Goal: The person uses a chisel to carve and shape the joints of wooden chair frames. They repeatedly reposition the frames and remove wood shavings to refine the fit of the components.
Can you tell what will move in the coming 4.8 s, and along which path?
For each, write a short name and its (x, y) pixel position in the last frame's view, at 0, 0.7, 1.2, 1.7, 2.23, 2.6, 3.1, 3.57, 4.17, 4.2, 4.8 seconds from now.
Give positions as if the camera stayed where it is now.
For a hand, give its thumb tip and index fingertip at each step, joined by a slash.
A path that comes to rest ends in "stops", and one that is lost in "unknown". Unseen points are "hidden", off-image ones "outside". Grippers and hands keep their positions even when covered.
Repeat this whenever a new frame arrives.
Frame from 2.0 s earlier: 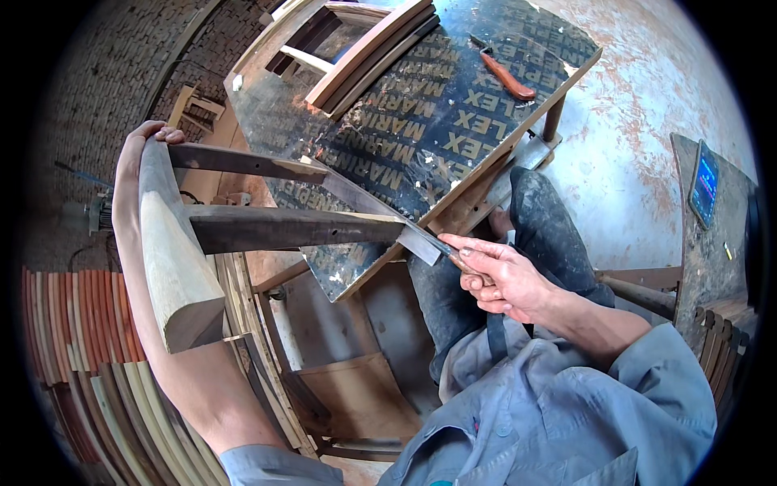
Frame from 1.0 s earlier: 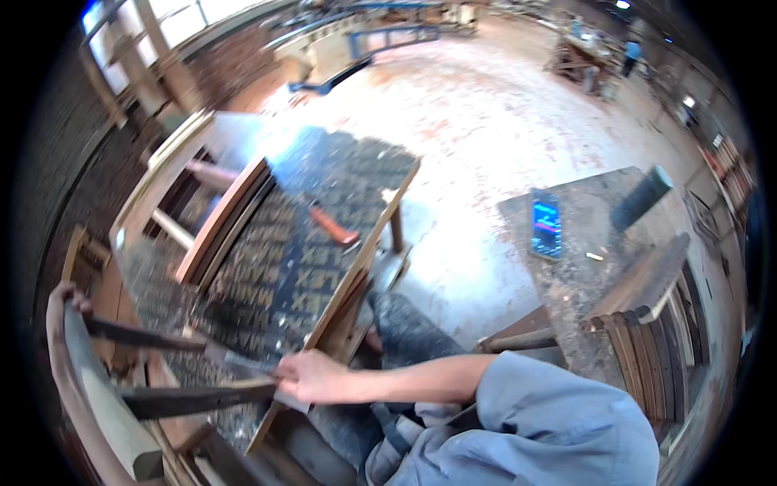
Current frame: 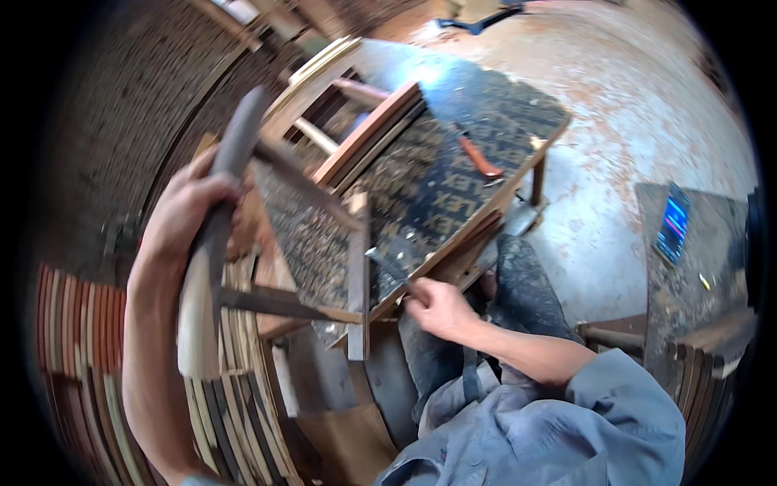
dark wooden chair frame: (279, 249) (287, 253) (308, 241) (306, 248) (304, 248) (299, 248) (292, 234) (295, 214) (300, 208) stops
chisel with brown wooden handle: (403, 279) (384, 331) (375, 322) (370, 320) (371, 321) (372, 326) (395, 309) (478, 122) (460, 153) stops
carving blade with orange-red handle: (476, 154) (476, 154) (476, 154) (476, 154) (476, 154) (476, 154) (476, 154) (476, 154) (449, 166) (448, 170) (405, 198)
left hand: (235, 187)/(237, 147) (266, 152)/(263, 130) (273, 136)/(255, 106) (267, 139)/(251, 107) (266, 142)/(248, 107) (265, 144)/(242, 101) (281, 143)/(258, 96) (267, 147)/(251, 101) (254, 155)/(242, 109) (256, 154)/(245, 109) (246, 152)/(227, 126)
right hand: (407, 300)/(419, 300) (425, 357)/(394, 331) (415, 345)/(386, 318) (409, 347)/(380, 317) (406, 344)/(379, 314) (411, 351)/(384, 322) (432, 332)/(403, 306) (488, 134)/(484, 124) (464, 188)/(461, 171) (464, 192)/(458, 176) (425, 230)/(413, 203)

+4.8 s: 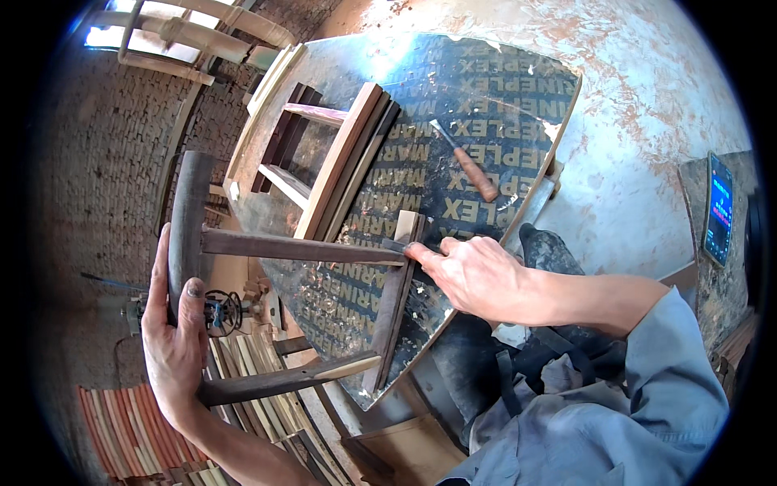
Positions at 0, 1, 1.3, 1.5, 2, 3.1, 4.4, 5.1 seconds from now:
dark wooden chair frame: (285, 304) (284, 302) (280, 305) (269, 314) (274, 325) (277, 330) (281, 348) (277, 364)
carving blade with orange-red handle: (410, 250) (422, 255) (424, 285) (416, 286) (397, 272) (396, 278) (402, 371) (397, 372)
left hand: (197, 279)/(170, 239) (190, 280)/(161, 243) (193, 271)/(165, 228) (197, 275)/(163, 228) (211, 279)/(180, 232) (199, 287)/(172, 246) (214, 299)/(181, 252) (212, 311)/(183, 269)
right hand: (444, 275)/(423, 244) (455, 281)/(431, 253) (470, 308)/(439, 279) (469, 305)/(432, 274) (446, 288)/(409, 262) (450, 294)/(417, 266) (456, 398)/(415, 371) (447, 391)/(407, 365)

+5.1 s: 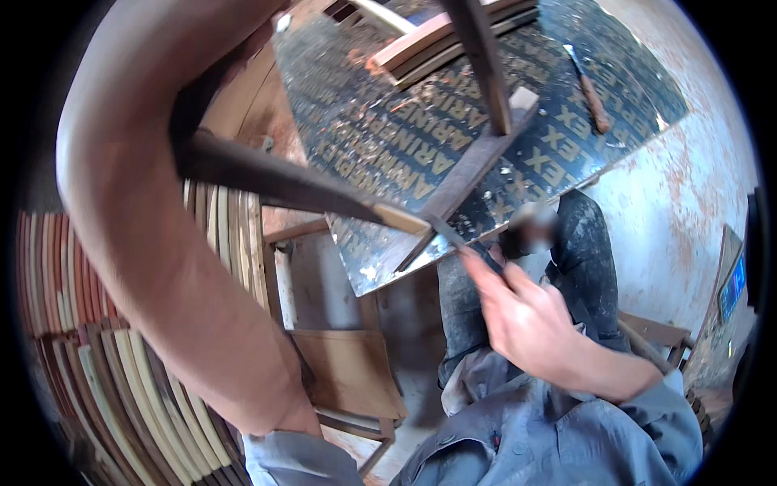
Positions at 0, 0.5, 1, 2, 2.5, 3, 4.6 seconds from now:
dark wooden chair frame: (364, 134) hidden hidden (388, 115) (450, 148) (468, 245) (404, 106)
carving blade with orange-red handle: (466, 248) (422, 248) (444, 267) (595, 255) (614, 270) (636, 288) (625, 76)
right hand: (494, 301)/(471, 247) (469, 301)/(435, 249) (484, 318)/(455, 269) (568, 266)/(544, 257) (557, 300)/(538, 280) (616, 287)/(577, 263) (623, 81)/(626, 75)

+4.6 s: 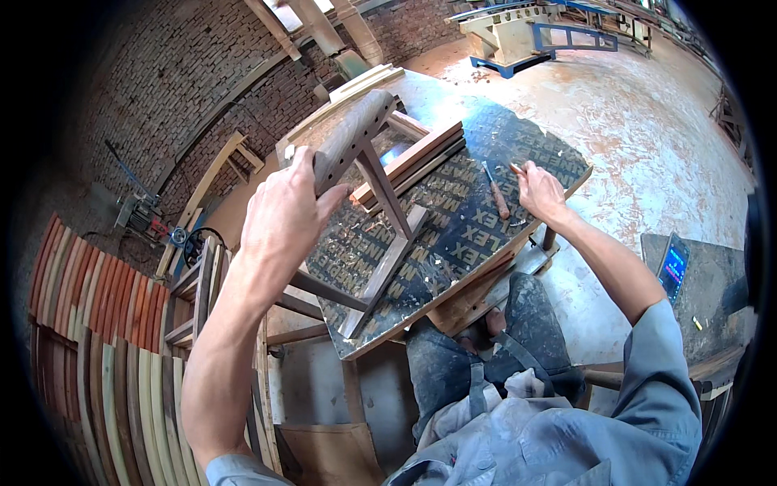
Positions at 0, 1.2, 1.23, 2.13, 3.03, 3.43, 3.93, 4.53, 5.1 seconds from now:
dark wooden chair frame: (358, 225) (342, 235) (339, 236) (333, 234) (341, 229) stops
chisel with brown wooden handle: (497, 192) (468, 273) (467, 273) (458, 273) (451, 272) (460, 259) (446, 263) (446, 263) (456, 284)
carving blade with orange-red handle: (518, 170) (522, 185) stops
left hand: (333, 188)/(307, 163) (255, 170)/(258, 200) (251, 169)/(255, 200) (236, 187)/(219, 173) (283, 210)/(261, 200) (289, 212)/(262, 199) (285, 216)/(259, 196) (281, 217)/(251, 215) (282, 213)/(262, 201)
right hand: (522, 174)/(525, 168) (500, 284)/(474, 269) (500, 284)/(473, 271) (499, 279)/(463, 274) (484, 280)/(451, 276) (492, 263)/(458, 260) (477, 269)/(446, 265) (486, 269)/(450, 265) (481, 318)/(462, 287)

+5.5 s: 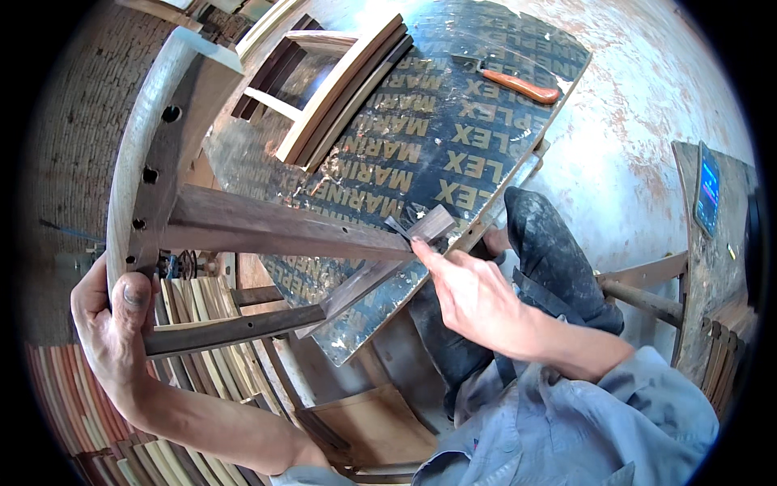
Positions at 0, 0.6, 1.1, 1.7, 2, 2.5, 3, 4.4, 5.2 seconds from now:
dark wooden chair frame: (249, 237) (251, 260) (265, 290) (276, 318) (270, 325) (269, 332) (317, 339) (426, 395) (422, 397)
chisel with brown wooden handle: (415, 243) (393, 214) (384, 229) (371, 230) (367, 223) (433, 207) (443, 222) (468, 284) (474, 280)
left hand: (136, 277)/(142, 265) (144, 330)/(144, 286) (180, 389)/(150, 337) (200, 412)/(155, 366) (200, 416)/(147, 362) (197, 415)/(141, 372) (240, 449)/(160, 400) (492, 466)/(506, 435) (492, 465)/(512, 434)
right hand: (446, 285)/(426, 242) (422, 230)/(407, 221) (411, 240)/(400, 236) (409, 237)/(410, 235) (406, 228)/(405, 228) (470, 206)/(440, 201) (477, 225)/(442, 213) (483, 307)/(457, 265) (482, 301)/(466, 260)

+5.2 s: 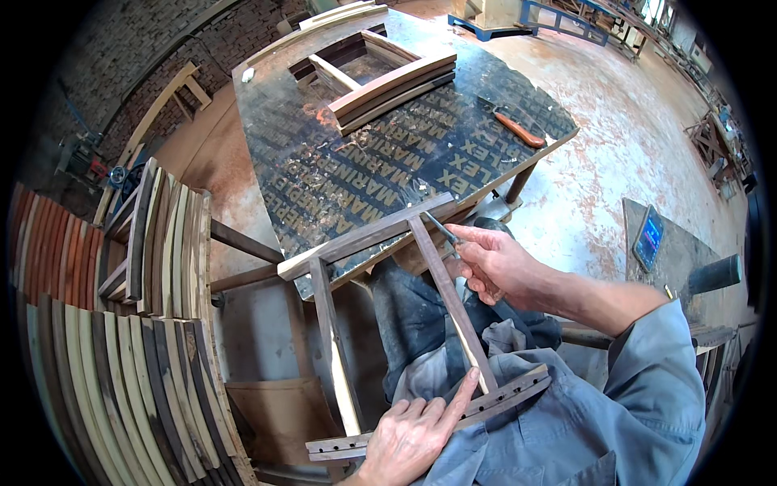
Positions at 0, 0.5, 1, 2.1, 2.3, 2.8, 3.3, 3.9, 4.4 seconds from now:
dark wooden chair frame: (395, 326) (396, 327) (399, 330) (401, 327) (400, 327) (395, 323) (328, 165) (340, 125) (336, 127)
chisel with brown wooden handle: (455, 242) (442, 242) (451, 243) (444, 238) (438, 238) (453, 236) (452, 200) (442, 198) (442, 205)
left hand: (449, 420)/(479, 369) (454, 425)/(478, 370) (449, 418)/(477, 371) (456, 420)/(485, 368) (459, 417)/(487, 362) (458, 423)/(473, 361) (357, 90)/(279, 95) (328, 80)/(271, 77) (317, 76)/(249, 75)
right hand: (462, 253)/(449, 230) (448, 255)/(434, 233) (457, 258)/(443, 234) (445, 247)/(432, 242) (447, 239)/(434, 238) (461, 243)/(446, 214) (480, 217)/(455, 193) (475, 207)/(445, 191) (472, 214)/(443, 201)

